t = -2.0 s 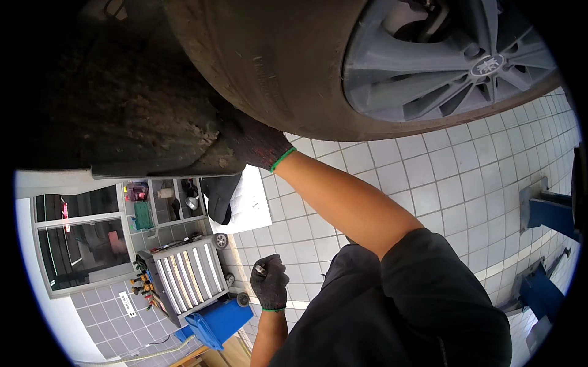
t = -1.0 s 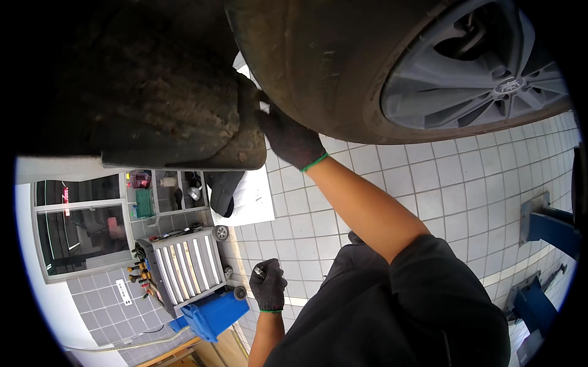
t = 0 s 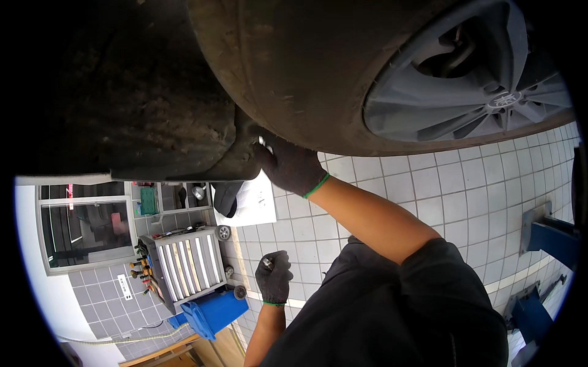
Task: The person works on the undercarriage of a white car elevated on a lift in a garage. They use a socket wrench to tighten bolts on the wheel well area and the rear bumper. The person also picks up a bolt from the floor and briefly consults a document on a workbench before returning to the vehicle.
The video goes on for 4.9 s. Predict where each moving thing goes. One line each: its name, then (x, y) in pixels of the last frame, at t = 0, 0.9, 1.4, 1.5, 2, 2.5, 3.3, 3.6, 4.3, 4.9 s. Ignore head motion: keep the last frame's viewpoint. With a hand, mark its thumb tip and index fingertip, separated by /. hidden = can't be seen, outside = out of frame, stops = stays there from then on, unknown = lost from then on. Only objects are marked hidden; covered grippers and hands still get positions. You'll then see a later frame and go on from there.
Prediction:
small chrome ratchet wrench: (267, 263) (267, 274) (261, 273) (263, 274) (269, 281) (260, 254) (235, 156) (236, 135) (286, 142) (226, 172)
left hand: (283, 258)/(284, 255) (280, 266)/(281, 265) (272, 265)/(273, 264) (272, 265)/(274, 264) (275, 274)/(277, 274) (296, 261)/(302, 260) (222, 165)/(226, 142) (234, 142)/(239, 125) (288, 146)/(287, 143) (244, 163)/(233, 149)
right hand: (253, 151)/(251, 127) (256, 99)/(250, 88) (252, 107)/(253, 93) (263, 121)/(264, 112) (398, 179)/(401, 178) (374, 211)/(377, 211) (350, 235)/(360, 231) (379, 231)/(387, 224) (359, 217)/(369, 218) (376, 232)/(380, 232)

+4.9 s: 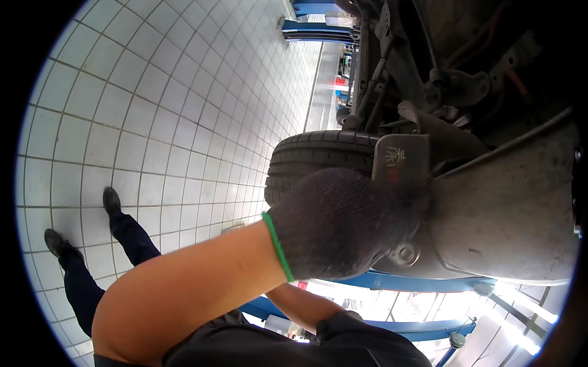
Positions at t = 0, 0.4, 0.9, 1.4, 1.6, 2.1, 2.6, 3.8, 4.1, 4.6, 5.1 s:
small chrome ratchet wrench: (403, 254) (355, 249) (211, 200) (79, 327) hidden hidden hidden hidden hidden hidden hidden
left hand: (380, 238)/(400, 220) (341, 233)/(356, 214) (205, 198)/(200, 187) unknown
right hand: (214, 271)/(209, 269) (209, 275)/(203, 270) (203, 280)/(195, 272) (199, 287)/(190, 276) (182, 263)/(175, 256) (53, 172)/(59, 176) unknown

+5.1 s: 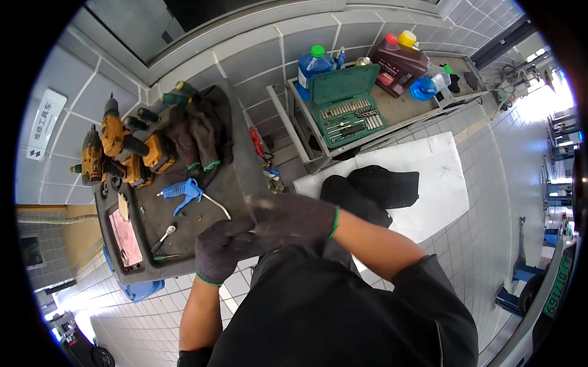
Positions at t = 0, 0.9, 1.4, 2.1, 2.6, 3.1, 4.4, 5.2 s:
black-handled socket driver: hidden hidden hidden hidden hidden hidden (352, 135) (353, 123)
left hand: (246, 242)/(246, 227) (210, 253)/(206, 246) stops
right hand: (266, 217)/(256, 208) (343, 132)/(346, 131) (358, 132)/(359, 131) (360, 124)/(365, 112) (355, 130)/(367, 122) (353, 130)/(368, 117) (356, 137)/(355, 135) (355, 127)/(355, 125)

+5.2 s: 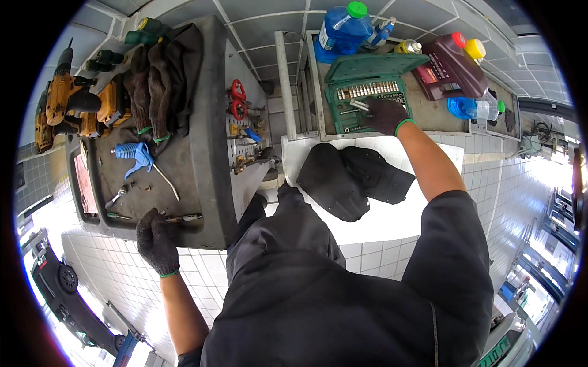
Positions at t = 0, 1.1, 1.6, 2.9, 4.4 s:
black-handled socket driver: (369, 109) (336, 129) (207, 245) outside outside
left hand: (156, 221)/(154, 211) (168, 219)/(165, 208) (162, 241)/(162, 231) outside outside
right hand: (369, 115)/(370, 111) (340, 139)/(337, 122) (223, 264)/(221, 240) outside outside

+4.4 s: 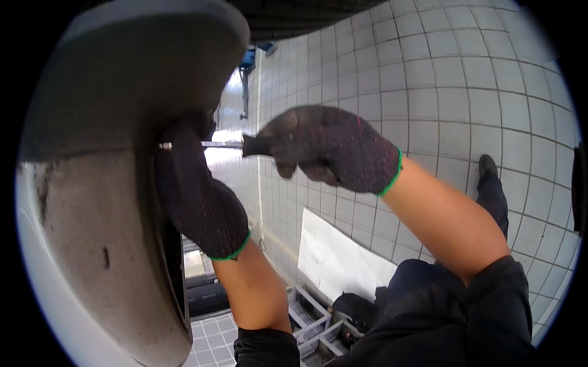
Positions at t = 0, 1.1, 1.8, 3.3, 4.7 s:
black-handled socket driver: (241, 145) (306, 19) (271, 23) (268, 32) (264, 13)
left hand: (198, 151)/(187, 125) (240, 16)/(208, 17) (214, 36)/(180, 36) (225, 30)/(175, 45) (204, 29)/(179, 29)
right hand: (280, 150)/(259, 144) (336, 24)/(314, 35) (296, 28)/(278, 38) (282, 49)/(267, 42) (276, 24)/(267, 20)

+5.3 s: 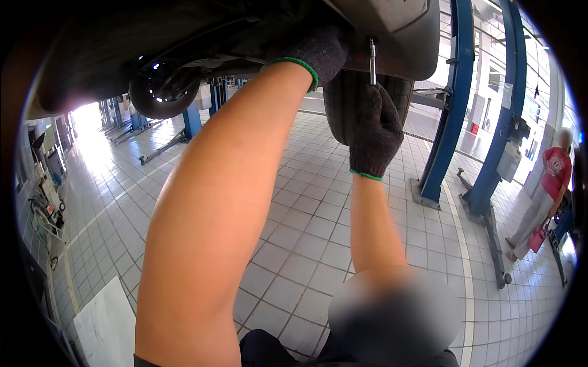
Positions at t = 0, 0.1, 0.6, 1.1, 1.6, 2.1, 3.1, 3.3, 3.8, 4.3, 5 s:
left hand: (340, 47)/(336, 33) (343, 48)/(338, 36) (339, 45)/(338, 31) (319, 48)/(334, 31) (322, 46)/(333, 34) (336, 38)/(337, 31) (341, 42)/(332, 28) (356, 79)/(339, 70) (384, 91)/(372, 91) (379, 97)/(364, 91) (377, 97)/(363, 89)
right hand: (382, 97)/(371, 88) (398, 105)/(375, 88) (396, 107)/(374, 87) (391, 109)/(369, 91) (392, 112)/(359, 94) (383, 114)/(353, 91) (380, 118)/(372, 109) (378, 122)/(374, 113) (382, 125)/(366, 110) (375, 126)/(365, 111) (366, 124)/(361, 109)

